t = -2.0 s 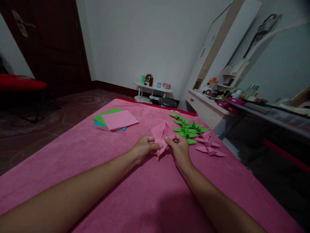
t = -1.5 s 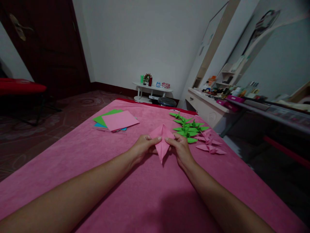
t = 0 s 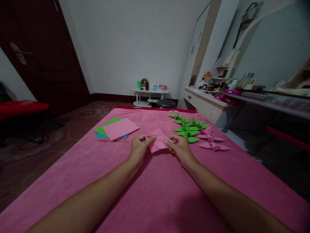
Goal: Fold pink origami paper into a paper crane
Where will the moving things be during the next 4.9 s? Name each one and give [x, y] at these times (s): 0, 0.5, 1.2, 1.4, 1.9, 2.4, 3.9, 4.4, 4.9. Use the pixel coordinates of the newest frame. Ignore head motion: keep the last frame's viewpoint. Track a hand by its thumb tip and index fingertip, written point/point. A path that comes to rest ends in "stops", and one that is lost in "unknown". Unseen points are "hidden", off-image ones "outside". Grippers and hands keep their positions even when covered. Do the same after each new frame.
partly folded pink origami paper: [158, 140] [159, 141] [149, 159] [152, 160] [152, 160] [154, 161] [159, 155] [158, 159] [157, 161]
left hand: [157, 137]/[155, 139] [154, 136]/[151, 142] [143, 156]/[142, 153] [148, 154]/[153, 152] [148, 159]/[152, 163] [153, 158]/[149, 159] [156, 146]/[159, 150] [154, 143]/[158, 150] [156, 147]/[157, 151]
right hand: [165, 140]/[166, 142] [165, 141]/[167, 142] [157, 158]/[157, 154] [160, 158]/[158, 154] [163, 156]/[159, 156] [162, 161]/[159, 156] [163, 148]/[170, 150] [160, 149]/[168, 155] [159, 151]/[168, 158]

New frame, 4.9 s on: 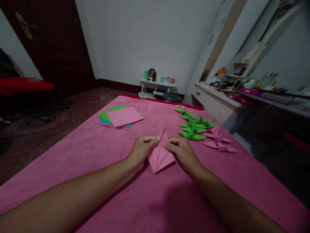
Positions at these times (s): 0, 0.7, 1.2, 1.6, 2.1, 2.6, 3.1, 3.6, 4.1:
partly folded pink origami paper: [161, 153] [162, 155] [163, 157] [164, 157] [165, 160] [164, 161] [162, 158] [158, 155] [159, 159]
left hand: [163, 139]/[162, 143] [165, 142]/[163, 144] [163, 145]/[160, 149] [164, 143]/[161, 147] [162, 141]/[160, 147] [162, 140]/[159, 146] [165, 139]/[166, 140] [163, 140]/[164, 139] [168, 147]/[164, 141]
right hand: [164, 144]/[174, 152] [165, 145]/[175, 150] [165, 147]/[174, 153] [162, 149]/[163, 152] [162, 152]/[161, 152] [161, 154]/[160, 154] [160, 148]/[161, 151] [160, 146]/[164, 152] [168, 142]/[167, 141]

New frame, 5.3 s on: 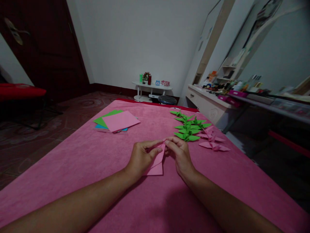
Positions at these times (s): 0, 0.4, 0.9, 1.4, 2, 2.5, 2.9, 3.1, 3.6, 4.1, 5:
partly folded pink origami paper: [156, 161] [156, 161] [157, 161] [157, 161] [158, 161] [159, 150] [149, 141] [152, 135] [159, 150] [159, 151] [159, 156]
left hand: [163, 149]/[164, 141] [162, 150]/[163, 143] [164, 151]/[160, 140] [163, 150]/[158, 139] [164, 151]/[159, 139] [160, 146]/[157, 136] [150, 134]/[145, 126] [150, 134]/[148, 127] [158, 146]/[158, 143] [156, 140]/[158, 146] [158, 143]/[157, 152]
right hand: [166, 141]/[164, 143] [164, 141]/[164, 145] [166, 142]/[166, 146] [169, 137]/[167, 146] [169, 138]/[170, 149] [168, 138]/[169, 143] [161, 143]/[164, 150] [163, 141]/[164, 148] [162, 142]/[164, 144] [162, 143]/[165, 147] [162, 144]/[163, 147]

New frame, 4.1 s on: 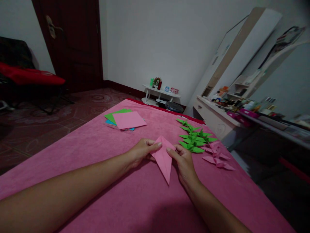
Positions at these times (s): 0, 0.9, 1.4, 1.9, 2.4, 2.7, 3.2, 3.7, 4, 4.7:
partly folded pink origami paper: [164, 157] [163, 162] [162, 162] [161, 162] [161, 164] [161, 166] [161, 167] [160, 167] [161, 168] [161, 171]
left hand: [163, 144]/[164, 151] [165, 148]/[162, 156] [162, 145]/[165, 153] [164, 146]/[164, 154] [165, 148]/[166, 154] [164, 147]/[165, 155] [164, 149]/[166, 153] [164, 147]/[163, 152] [165, 148]/[165, 152] [165, 151]/[163, 151]

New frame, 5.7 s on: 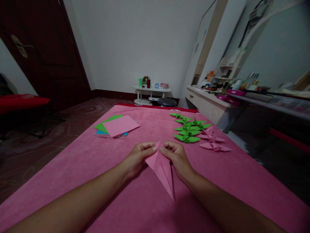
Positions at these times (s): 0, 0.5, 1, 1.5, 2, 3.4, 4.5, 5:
partly folded pink origami paper: [161, 166] [161, 167] [160, 168] [159, 169] [160, 170] [154, 149] [158, 150] [158, 155]
left hand: [158, 148]/[161, 147] [158, 150]/[160, 147] [158, 150]/[161, 148] [157, 150]/[159, 151] [158, 148]/[157, 152] [147, 137]/[144, 139] [154, 148]/[150, 151] unknown
right hand: [161, 147]/[161, 151] [160, 148]/[161, 152] [159, 149]/[160, 153] [158, 150]/[159, 154] [158, 151]/[160, 154] [162, 144]/[161, 142] [165, 144]/[168, 147] [165, 150]/[162, 145]

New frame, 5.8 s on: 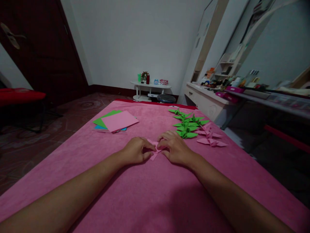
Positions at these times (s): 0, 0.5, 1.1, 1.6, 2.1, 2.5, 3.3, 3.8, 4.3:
partly folded pink origami paper: [155, 150] [155, 149] [156, 149] [153, 150] [155, 140] [155, 139] [157, 139] [157, 143] [154, 151]
left hand: [151, 154]/[159, 153] [150, 154]/[158, 156] [152, 154]/[156, 156] [150, 166]/[159, 146] [153, 141]/[153, 142] [155, 141]/[157, 138] [154, 140]/[149, 142] [154, 139]/[151, 143] [154, 140]/[153, 145]
right hand: [163, 149]/[158, 150] [162, 152]/[160, 156] [165, 149]/[158, 150] [163, 147]/[157, 146] [161, 139]/[161, 131] [160, 138]/[161, 134] [160, 139]/[161, 139] [161, 139]/[162, 143] [156, 144]/[159, 146]

